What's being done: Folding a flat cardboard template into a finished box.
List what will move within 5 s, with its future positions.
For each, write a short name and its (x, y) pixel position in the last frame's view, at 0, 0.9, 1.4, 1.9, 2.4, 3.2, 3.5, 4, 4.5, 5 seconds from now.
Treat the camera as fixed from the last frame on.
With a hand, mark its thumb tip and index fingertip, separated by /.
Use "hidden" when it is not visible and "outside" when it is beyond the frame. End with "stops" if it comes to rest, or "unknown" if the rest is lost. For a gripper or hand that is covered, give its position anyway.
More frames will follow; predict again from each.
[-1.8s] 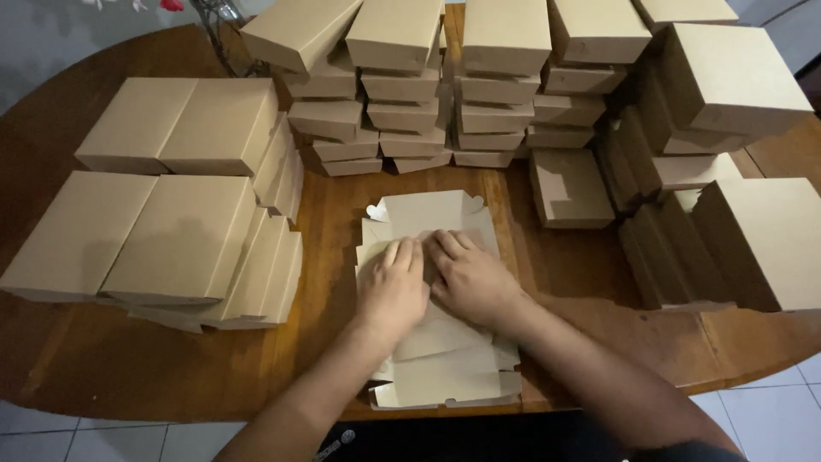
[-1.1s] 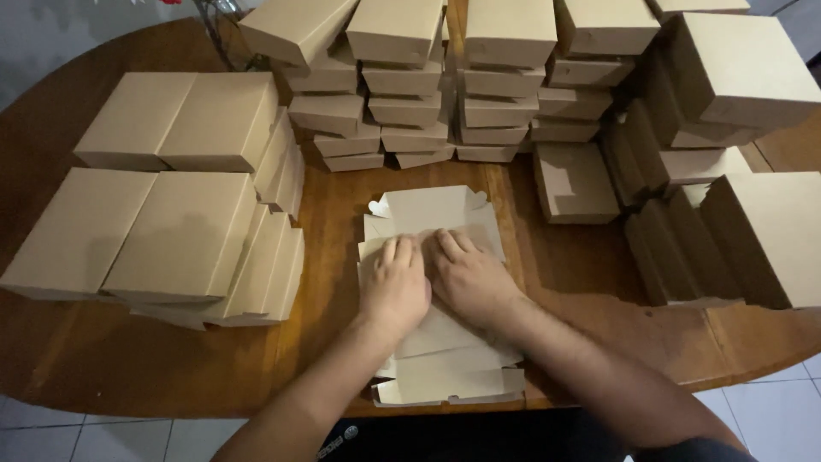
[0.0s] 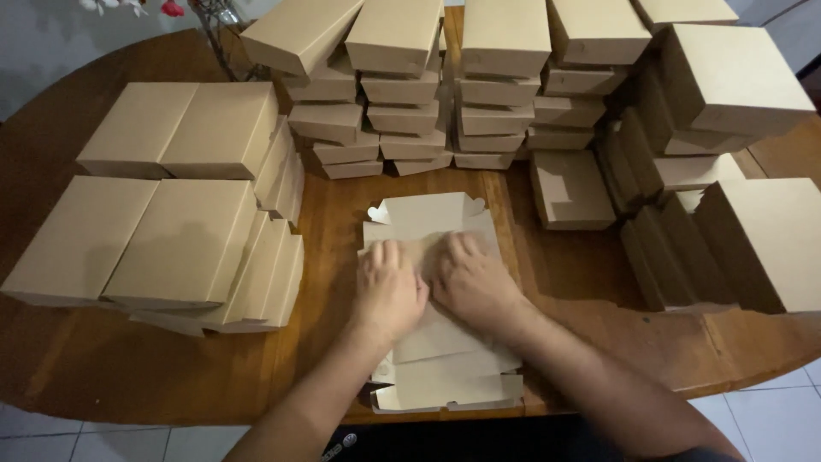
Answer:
left hand: (414, 284)/(401, 253) (422, 283)/(417, 250) (416, 282)/(407, 265) (415, 280)/(387, 275) (418, 279)/(407, 259) (417, 279)/(386, 264) (421, 279)/(412, 254) (418, 279)/(386, 269) (418, 279)/(386, 258) (420, 276)/(418, 243)
right hand: (432, 289)/(447, 261) (430, 286)/(440, 262) (428, 290)/(449, 260) (432, 285)/(465, 254) (429, 289)/(441, 262) (437, 286)/(465, 252) (427, 293)/(438, 256) (431, 282)/(466, 249) (431, 283)/(460, 253) (427, 282)/(435, 257)

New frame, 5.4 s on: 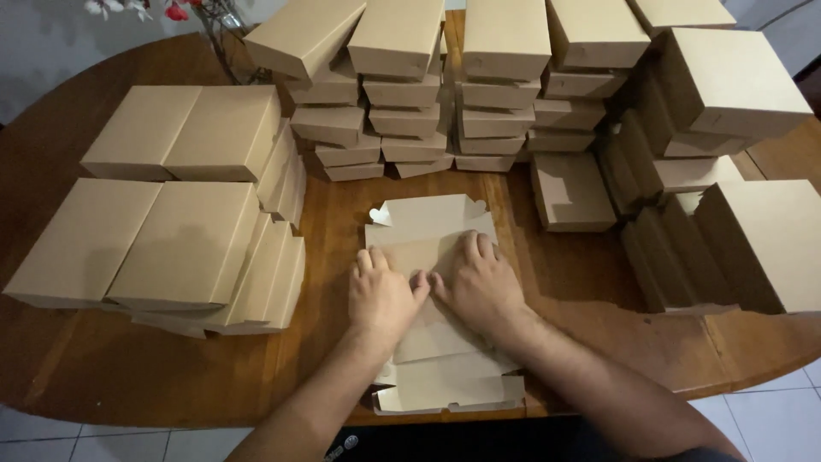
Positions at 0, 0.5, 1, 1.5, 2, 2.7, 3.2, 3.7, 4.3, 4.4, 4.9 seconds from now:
flat brown cardboard box template: (431, 299) (431, 299) (431, 297) (432, 295) (430, 295) (431, 295) (431, 295) (431, 293) (426, 283) (427, 283) (435, 284)
left hand: (421, 278)/(384, 263) (416, 278)/(393, 274) (425, 278)/(416, 249) (425, 279)/(393, 266) (424, 274)/(389, 259) (424, 274)/(398, 252) (422, 276)/(416, 248) (405, 266)/(401, 252) (383, 264)/(379, 266) (384, 260)/(377, 264) (433, 343)/(434, 251)
right hand: (433, 279)/(466, 251) (430, 279)/(461, 252) (431, 291)/(431, 256) (436, 280)/(454, 260) (440, 279)/(466, 257) (440, 280)/(462, 246) (437, 279)/(434, 263) (437, 283)/(440, 258) (460, 268)/(468, 250) (463, 266)/(468, 249) (496, 217)/(493, 215)

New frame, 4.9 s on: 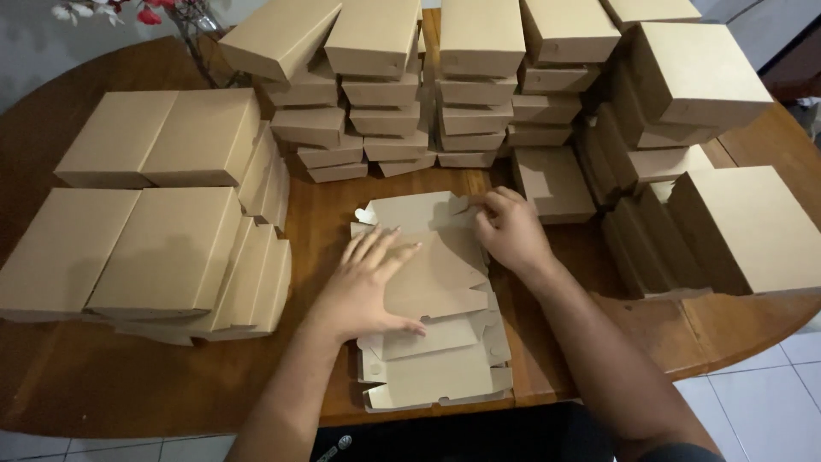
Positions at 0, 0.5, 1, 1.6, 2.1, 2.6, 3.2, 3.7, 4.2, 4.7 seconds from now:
flat brown cardboard box template: (421, 280) (412, 264) (413, 246) (421, 284) (428, 279) (416, 282) stops
left hand: (421, 338)/(419, 248) (378, 267)/(376, 223) (356, 186)/(348, 190) (371, 176)/(370, 199) (440, 284)/(434, 253) (426, 287)/(425, 256) (433, 285)/(438, 278) stops
right hand: (479, 212)/(476, 209) (475, 196)/(464, 191) (473, 228)/(459, 234) (458, 234)/(463, 237) (466, 254)/(463, 221) (449, 282)/(440, 262) (438, 323)/(448, 268) (412, 336)/(437, 280) (413, 346)/(449, 266) (408, 340)/(443, 264)

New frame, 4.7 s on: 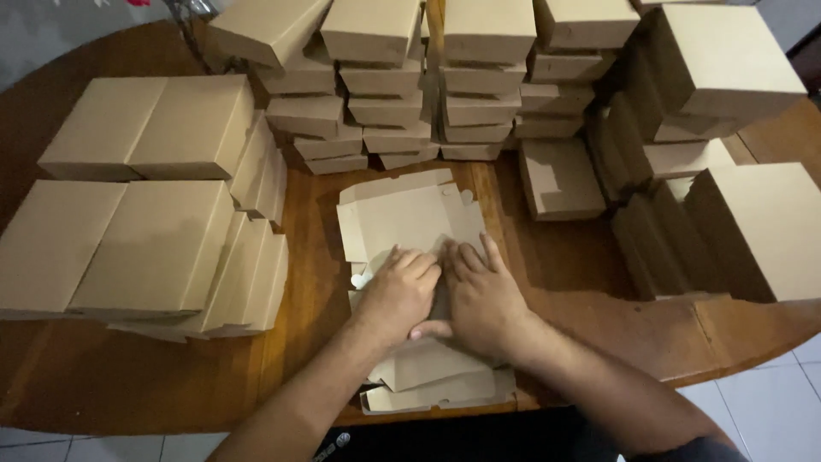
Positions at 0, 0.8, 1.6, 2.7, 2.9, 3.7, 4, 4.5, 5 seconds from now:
left hand: (431, 288)/(438, 275) (422, 282)/(433, 268) (388, 289)/(347, 276) (386, 306)/(375, 262) (387, 312)/(376, 262) (385, 301)/(376, 255) (420, 317)/(396, 268) (428, 296)/(385, 253) (417, 285)/(372, 255)
right hand: (408, 341)/(446, 261) (405, 329)/(445, 261) (458, 257)/(455, 250) (397, 325)/(388, 279) (396, 326)/(387, 284) (397, 326)/(392, 291) (403, 316)/(379, 276) (397, 321)/(378, 273) (392, 321)/(386, 289)

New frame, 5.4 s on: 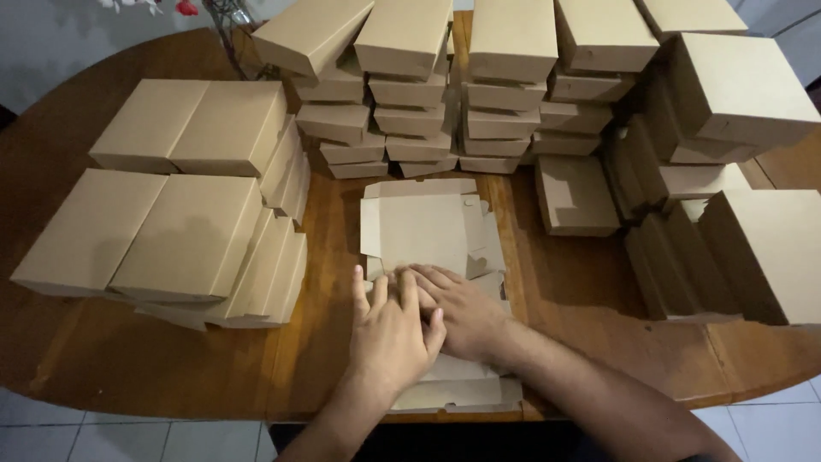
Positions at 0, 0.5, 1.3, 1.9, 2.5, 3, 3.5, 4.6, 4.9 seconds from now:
left hand: (443, 314)/(405, 274) (430, 289)/(389, 256) (432, 301)/(389, 259) (404, 286)/(400, 251) (387, 271)/(391, 266) (481, 228)/(489, 183) (469, 223)/(463, 215) (463, 227)/(442, 228) (464, 227)/(444, 228)
right hand: (409, 323)/(404, 297) (407, 323)/(401, 289) (411, 321)/(404, 292) (464, 250)/(462, 236) (485, 207)/(492, 203) (488, 214)/(491, 205) (474, 223)/(476, 217) (477, 217)/(476, 220) (482, 216)/(478, 220)

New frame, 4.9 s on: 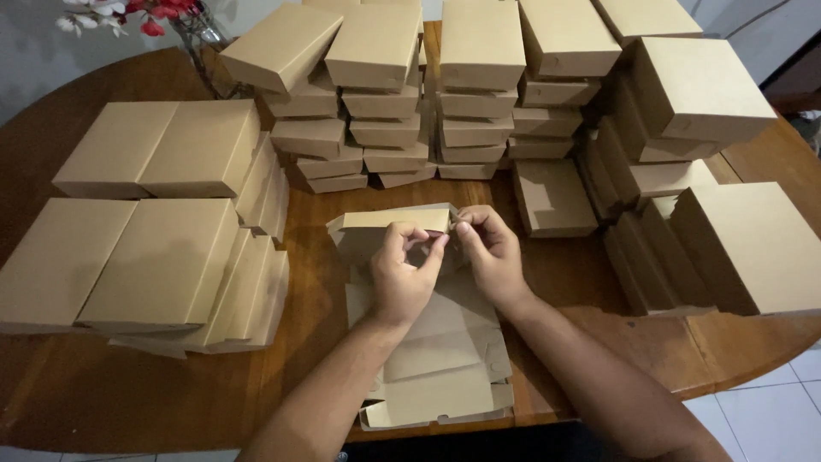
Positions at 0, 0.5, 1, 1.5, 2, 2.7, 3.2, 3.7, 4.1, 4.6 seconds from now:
left hand: (445, 238)/(424, 240) (442, 240)/(422, 245) (443, 242)/(421, 247) (444, 243)/(424, 245) (434, 238)/(419, 237) (433, 238)/(405, 216) (451, 244)/(433, 225) (457, 243)/(436, 222) (454, 249)/(436, 223) (448, 255)/(456, 238)
right hand: (462, 225)/(459, 229) (455, 229)/(456, 231) (456, 228)/(455, 233) (451, 233)/(453, 232) (455, 230)/(453, 229) (448, 240)/(440, 232) (454, 231)/(457, 223) (456, 219)/(457, 213) (459, 227)/(457, 216) (471, 214)/(473, 215)

